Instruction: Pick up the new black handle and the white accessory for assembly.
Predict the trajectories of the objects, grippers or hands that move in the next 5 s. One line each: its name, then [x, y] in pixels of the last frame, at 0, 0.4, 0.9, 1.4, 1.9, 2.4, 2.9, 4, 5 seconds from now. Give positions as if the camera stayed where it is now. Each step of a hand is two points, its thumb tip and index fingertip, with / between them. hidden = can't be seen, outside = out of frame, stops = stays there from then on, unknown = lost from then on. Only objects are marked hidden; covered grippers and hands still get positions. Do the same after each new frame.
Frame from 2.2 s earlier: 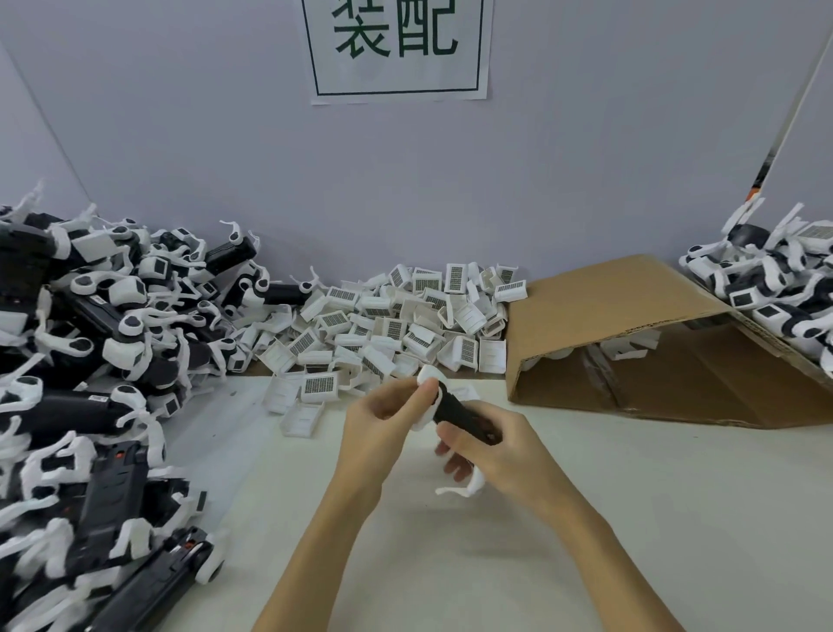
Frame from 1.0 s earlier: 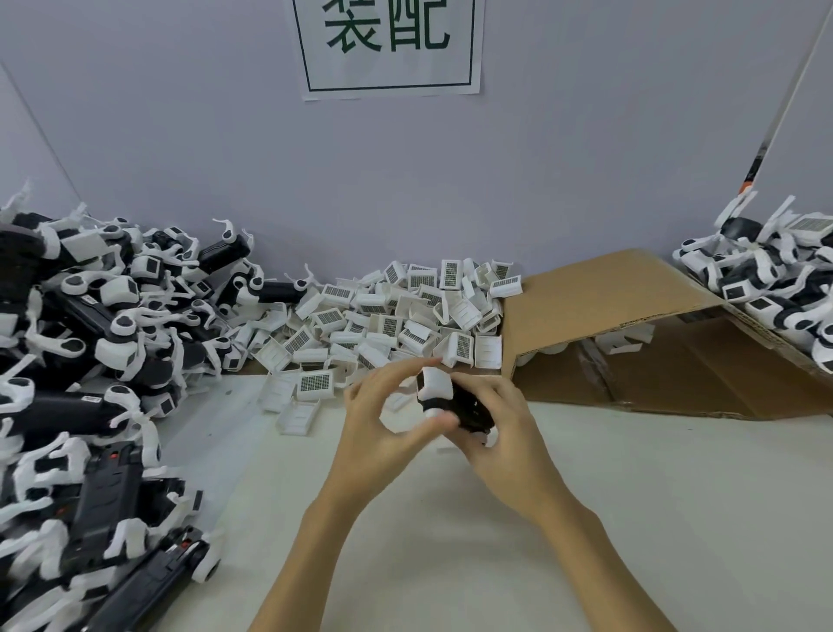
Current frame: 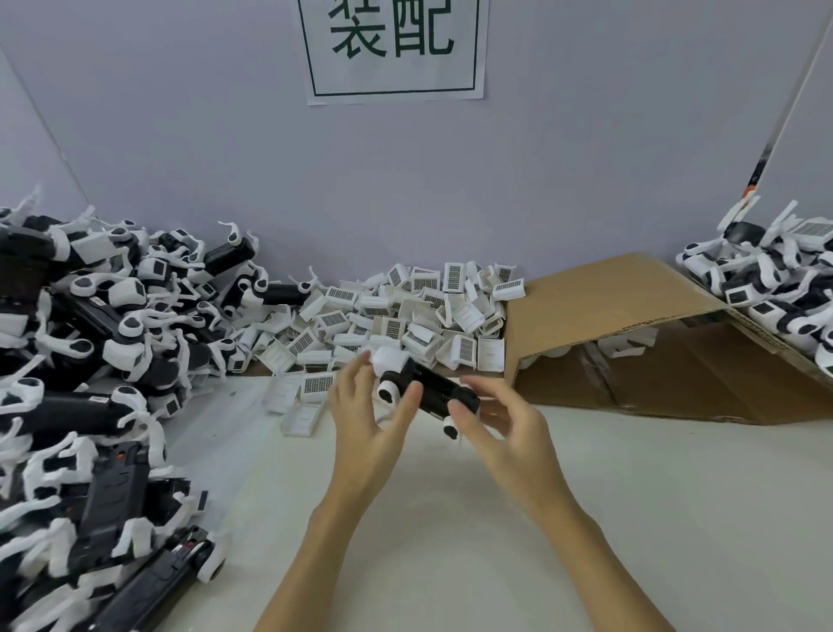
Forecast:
black handle with white legs: [428, 388] [381, 400] [351, 397] [410, 414] [426, 426] [425, 426] [424, 428] [424, 427] [443, 403]
white cover with barcode pattern: [458, 391] [458, 391] [459, 394] [491, 391] [435, 410] [432, 413] [429, 415] [428, 413] [453, 408]
left hand: [412, 383]/[404, 369] [351, 358]/[364, 382] [305, 364]/[329, 389] [371, 364]/[385, 400] [399, 375]/[410, 396] [398, 374]/[406, 395] [400, 375]/[405, 393] [398, 378]/[403, 392] [441, 403]/[433, 376]
right hand: [452, 407]/[461, 381] [451, 400]/[427, 400] [453, 406]/[455, 371] [497, 385]/[487, 379] [435, 421]/[431, 385] [425, 444]/[429, 393] [428, 444]/[427, 390] [428, 442]/[428, 390] [446, 425]/[453, 397]

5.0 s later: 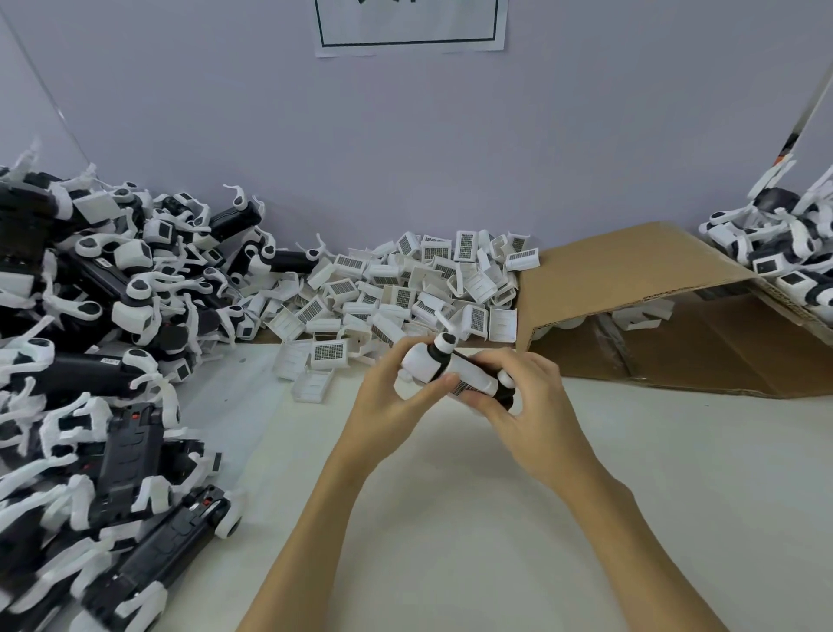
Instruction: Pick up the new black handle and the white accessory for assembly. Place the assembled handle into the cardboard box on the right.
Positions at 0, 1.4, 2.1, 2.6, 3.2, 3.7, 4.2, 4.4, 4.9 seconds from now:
black handle with white legs: [458, 370] [465, 371] [458, 375] [818, 143] hidden hidden hidden hidden hidden
white cover with barcode pattern: [469, 375] [463, 349] [473, 369] hidden hidden hidden hidden hidden hidden
black handle with white legs: hidden hidden hidden hidden hidden hidden [238, 271] [354, 292] [523, 345]
left hand: [456, 370]/[448, 343] [439, 337]/[456, 379] [453, 356]/[449, 359] [390, 341]/[417, 361] [353, 343]/[331, 319] [195, 325]/[180, 313] [274, 331]/[282, 312] [330, 366]/[361, 345] [494, 426]/[515, 391]
right hand: [461, 392]/[467, 364] [474, 392]/[469, 351] [464, 394]/[467, 355] [684, 207]/[633, 205] [478, 367]/[452, 371] [464, 376]/[441, 379] [468, 378]/[447, 382] [476, 379]/[456, 378] [553, 325]/[516, 346]

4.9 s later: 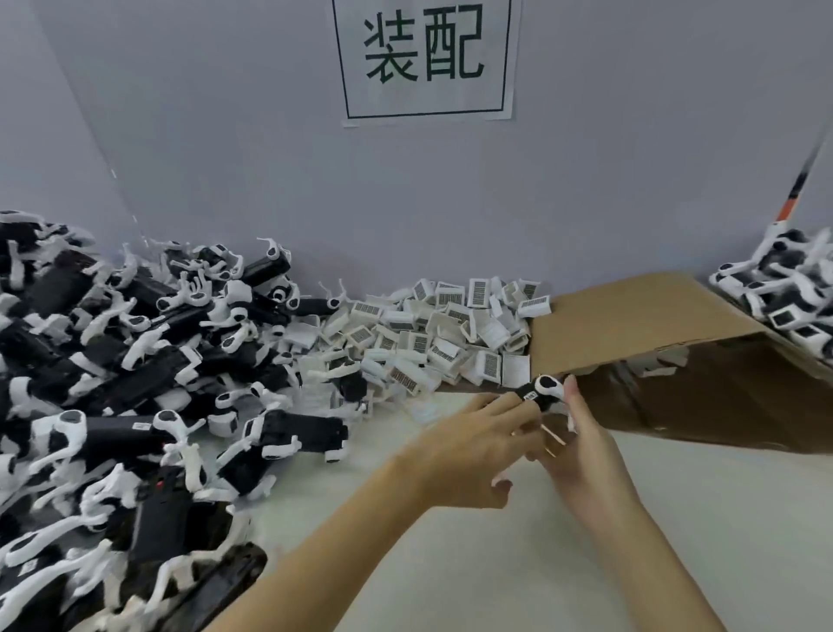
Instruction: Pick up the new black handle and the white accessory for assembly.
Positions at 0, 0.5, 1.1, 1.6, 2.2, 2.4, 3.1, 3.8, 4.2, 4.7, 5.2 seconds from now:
black handle with white legs: [536, 395] [496, 404] [482, 418] [486, 414] [501, 436] [481, 418] [494, 411] [478, 419] [493, 417] [493, 423] [474, 413]
left hand: [509, 477]/[529, 442] [474, 415]/[467, 392] [462, 409]/[453, 379] [471, 441]/[457, 380] [491, 421]/[481, 412] [460, 414]/[453, 399] [461, 399]/[470, 404] [464, 403]/[447, 373] [496, 439]/[472, 386] [482, 420]/[481, 397] [452, 401]/[452, 412]
right hand: [565, 377]/[530, 394] [541, 388]/[516, 393] [517, 398]/[500, 436] [526, 401]/[507, 384] [538, 419]/[546, 379] [513, 402]/[508, 400] [523, 394]/[497, 405] [505, 415]/[492, 400] [502, 450]/[495, 387] [499, 447]/[489, 393] [491, 421]/[494, 403]

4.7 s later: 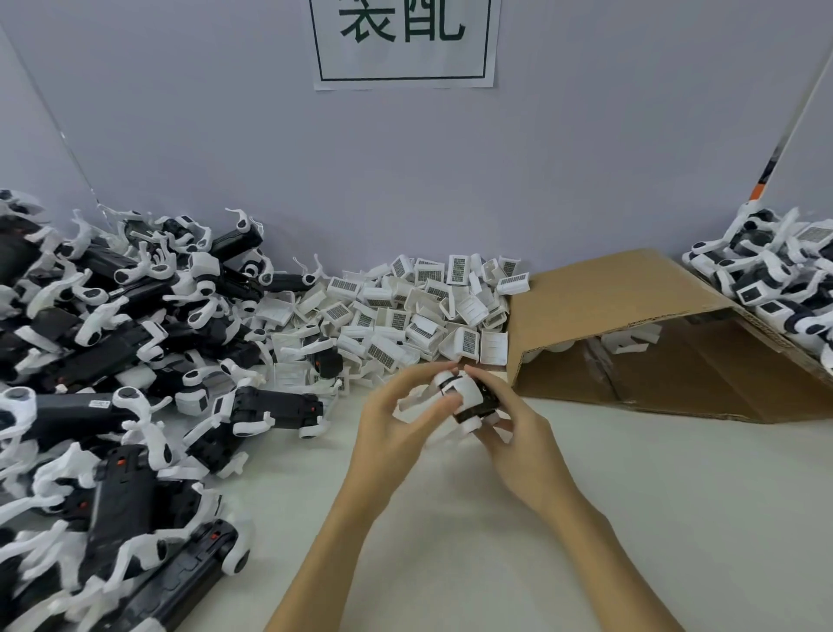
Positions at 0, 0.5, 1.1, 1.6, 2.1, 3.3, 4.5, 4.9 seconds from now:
black handle with white legs: [469, 397] [449, 388] [446, 393] [388, 424] [394, 431] [409, 433] [453, 397] [448, 398]
white cover with barcode pattern: hidden hidden hidden [398, 387] [398, 387] [418, 413] [472, 394] [463, 390]
left hand: [457, 394]/[457, 371] [427, 375]/[428, 387] [400, 358]/[436, 378] [309, 368]/[374, 394] [328, 367]/[376, 409] [340, 370]/[389, 407] [480, 412]/[463, 380] [459, 388]/[447, 388]
right hand: [474, 422]/[465, 368] [467, 395]/[470, 378] [459, 409]/[472, 363] [401, 466]/[418, 389] [424, 372]/[404, 374] [430, 429]/[426, 390] [472, 418]/[464, 361] [450, 420]/[462, 371]

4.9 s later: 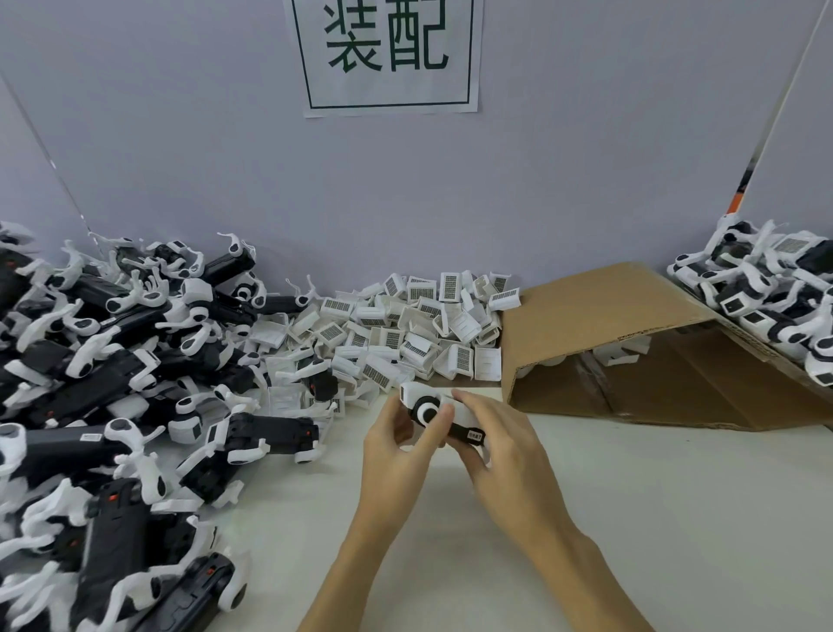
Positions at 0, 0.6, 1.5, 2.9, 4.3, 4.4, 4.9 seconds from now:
black handle with white legs: [444, 418] [457, 425] [446, 428] [476, 404] [457, 430] [454, 428] [743, 135]
white cover with barcode pattern: [458, 410] [473, 426] [459, 438] hidden [466, 418] [468, 420] hidden
left hand: [454, 408]/[442, 408] [464, 429]/[451, 402] [454, 426]/[431, 407] [464, 416]/[460, 390] [464, 417]/[446, 402] [454, 416]/[438, 400] [364, 386]/[410, 392]
right hand: [446, 440]/[457, 391] [481, 414]/[452, 406] [466, 430]/[457, 406] [483, 410]/[480, 385] [459, 449]/[459, 413] [452, 447]/[457, 409] [695, 228]/[633, 235]

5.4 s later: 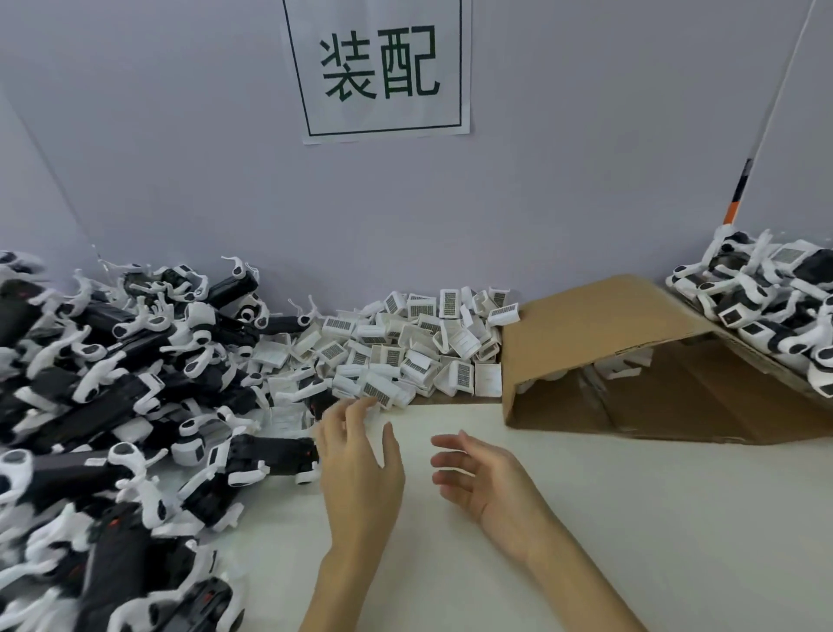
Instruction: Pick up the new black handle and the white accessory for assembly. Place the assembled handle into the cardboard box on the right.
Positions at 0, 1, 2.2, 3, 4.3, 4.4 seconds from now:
black handle with white legs: [319, 400] [461, 424] [453, 421] [465, 442] [452, 437] [447, 437]
left hand: [383, 432]/[371, 405] [433, 427]/[443, 408] [440, 434]/[422, 393] [468, 470]/[419, 384] [475, 455]/[450, 391] [461, 439]/[438, 389]
right hand: [455, 434]/[429, 445] [499, 404]/[486, 392] [484, 411]/[466, 412] [499, 404]/[478, 406] [447, 463]/[439, 403] [434, 454]/[440, 397]

